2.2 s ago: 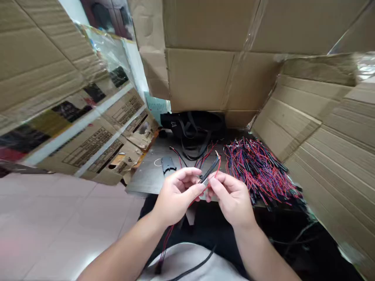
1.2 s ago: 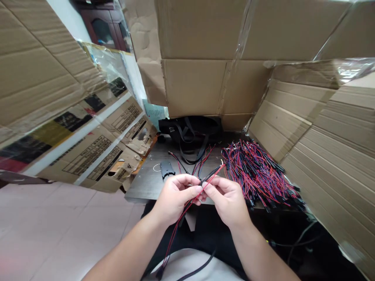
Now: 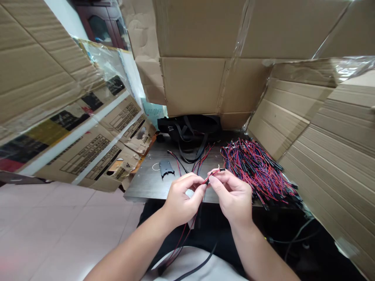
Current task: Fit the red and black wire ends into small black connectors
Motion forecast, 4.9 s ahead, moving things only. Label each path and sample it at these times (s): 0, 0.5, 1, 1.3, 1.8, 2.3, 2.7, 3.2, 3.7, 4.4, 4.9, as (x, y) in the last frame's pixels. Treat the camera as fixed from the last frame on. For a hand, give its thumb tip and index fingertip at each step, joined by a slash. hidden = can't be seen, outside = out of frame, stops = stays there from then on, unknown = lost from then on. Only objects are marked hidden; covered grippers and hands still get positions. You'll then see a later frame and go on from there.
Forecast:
red and black wire harness: (205, 183) (204, 191) (204, 182) (203, 180) (203, 180) (199, 183) (200, 189) (201, 194) (201, 194) (201, 192) (202, 190)
left hand: (206, 185)/(208, 188) (209, 177)/(211, 179) (205, 178)/(209, 180) (202, 181)/(207, 181) (203, 186)/(207, 187) (196, 187)/(202, 188) (195, 196)/(201, 198) (194, 197)/(198, 202) (195, 197)/(197, 203) (198, 194)/(205, 194) (199, 193)/(205, 194)
right hand: (211, 179)/(209, 182) (207, 183)/(205, 188) (206, 185)/(202, 190) (205, 188)/(202, 186) (205, 181)/(203, 182) (209, 185)/(204, 182) (208, 196)/(202, 191) (212, 198)/(207, 197) (211, 195)/(206, 196) (206, 191)/(205, 192) (204, 190)/(206, 189)

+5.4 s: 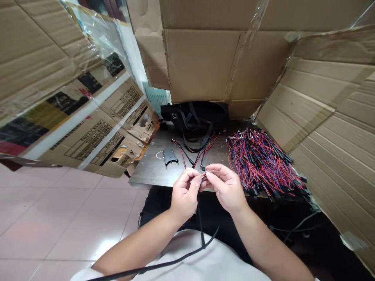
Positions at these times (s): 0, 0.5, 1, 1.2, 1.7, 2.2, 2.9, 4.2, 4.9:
red and black wire harness: (203, 178) (205, 183) (209, 182) (210, 181) (209, 181) (205, 177) (198, 167) (205, 190) (207, 193)
left hand: (202, 176)/(202, 181) (211, 179)/(208, 183) (209, 183)/(210, 188) (208, 182)/(210, 188) (204, 185)/(211, 189) (199, 185)/(201, 188) (194, 169)/(198, 172) (192, 177)/(195, 183) (196, 180)/(197, 188)
right hand: (207, 174)/(206, 170) (214, 179)/(207, 183) (217, 182)/(211, 186) (219, 180)/(212, 184) (216, 179)/(217, 185) (207, 180)/(216, 182) (203, 171)/(197, 160) (198, 178)/(202, 155) (199, 182)/(200, 163)

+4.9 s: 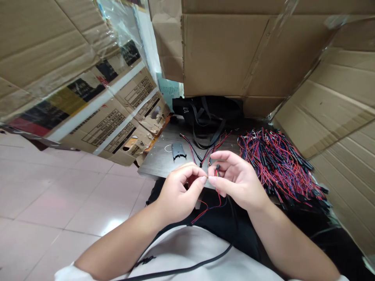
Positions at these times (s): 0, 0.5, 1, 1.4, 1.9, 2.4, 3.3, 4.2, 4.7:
red and black wire harness: (218, 192) (222, 195) (223, 198) (221, 201) (219, 202) (214, 198) (214, 198) (212, 198) (209, 197)
left hand: (206, 177)/(207, 184) (206, 184)/(210, 185) (203, 190)/(200, 175) (207, 190)/(203, 175) (206, 191)/(202, 178) (207, 192)/(199, 178) (207, 191)/(199, 177) (204, 191)/(202, 181) (202, 190)/(204, 194)
right hand: (210, 179)/(212, 160) (212, 180)/(215, 165) (213, 184)/(215, 167) (210, 185)/(214, 169) (211, 187)/(217, 174) (214, 191)/(219, 180) (216, 195)/(223, 186) (215, 190)/(220, 204) (211, 189)/(214, 199)

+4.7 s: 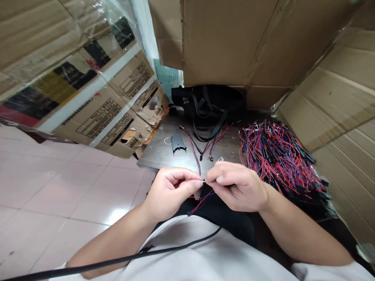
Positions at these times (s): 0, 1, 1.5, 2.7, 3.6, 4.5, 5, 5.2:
right hand: (212, 182)/(215, 193) (213, 180)/(215, 160) (211, 180)/(212, 159) (208, 177)/(213, 155) (208, 179)/(212, 158) stops

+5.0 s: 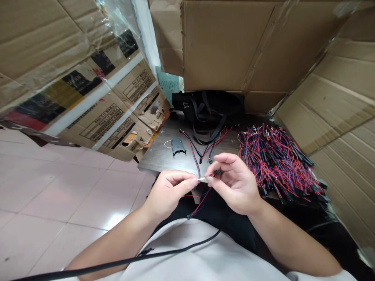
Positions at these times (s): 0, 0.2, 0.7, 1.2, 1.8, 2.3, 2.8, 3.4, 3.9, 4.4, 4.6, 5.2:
red and black wire harness: (208, 188) (207, 188) (206, 188) (208, 186) (215, 181) (360, 144) (245, 148) hidden hidden hidden hidden hidden
red and black wire harness: (193, 151) (193, 151) (193, 151) (193, 151) (193, 151) (193, 151) (193, 151) (189, 153) (191, 147) (213, 124) (214, 133) (207, 140)
left hand: (200, 179)/(200, 189) (201, 180)/(200, 194) (199, 181)/(202, 188) (199, 180)/(203, 185) (208, 173)/(207, 189) (208, 179)/(217, 178) (192, 167)/(198, 172) (190, 178)/(193, 190) (181, 175)/(183, 184) (202, 163)/(203, 164) (202, 165)/(203, 168) (197, 177)/(195, 170)
right hand: (209, 179)/(214, 161) (207, 180)/(212, 162) (207, 180)/(211, 162) (207, 179)/(212, 161) (219, 179)/(215, 177) outside (240, 128)/(245, 126) (183, 140)/(186, 138) (194, 129)/(193, 126) (230, 112)/(236, 108) (226, 124)/(230, 120) (214, 139)/(217, 136)

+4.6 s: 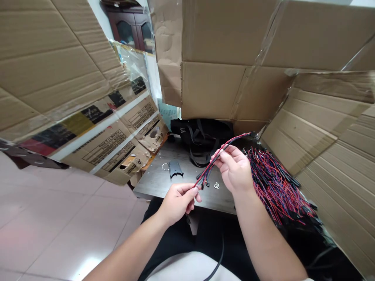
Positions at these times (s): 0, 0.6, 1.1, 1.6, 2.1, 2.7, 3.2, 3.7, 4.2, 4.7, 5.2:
red and black wire harness: (212, 162) (207, 167) (196, 182) (200, 180) (196, 184) (195, 170) stops
red, blue and black wire harness: (207, 178) (207, 178) (207, 178) (207, 178) (207, 178) (218, 160) (218, 181) (208, 189) (213, 195) (263, 190) (292, 201)
red, blue and black wire harness: (204, 172) (204, 172) (204, 172) (204, 172) (204, 172) (216, 160) (214, 179) (203, 192) (208, 195) (212, 184) (214, 171)
left hand: (202, 188)/(202, 191) (197, 201)/(194, 194) (193, 200)/(191, 194) (197, 205)/(194, 199) (196, 197)/(193, 192) (192, 187)/(191, 182) (203, 186)/(200, 180) (210, 191)/(206, 187) (214, 201)/(209, 193) (216, 186)/(213, 180) (215, 178)/(216, 176)
right hand: (221, 151)/(223, 148) (211, 164)/(213, 161) (210, 161)/(215, 161) (208, 163)/(211, 160) (190, 176)/(187, 174) (207, 177)/(208, 174) (212, 194)/(212, 183) (213, 187)/(212, 186) (222, 175)/(220, 177) (280, 175)/(266, 174) (324, 180)/(315, 179)

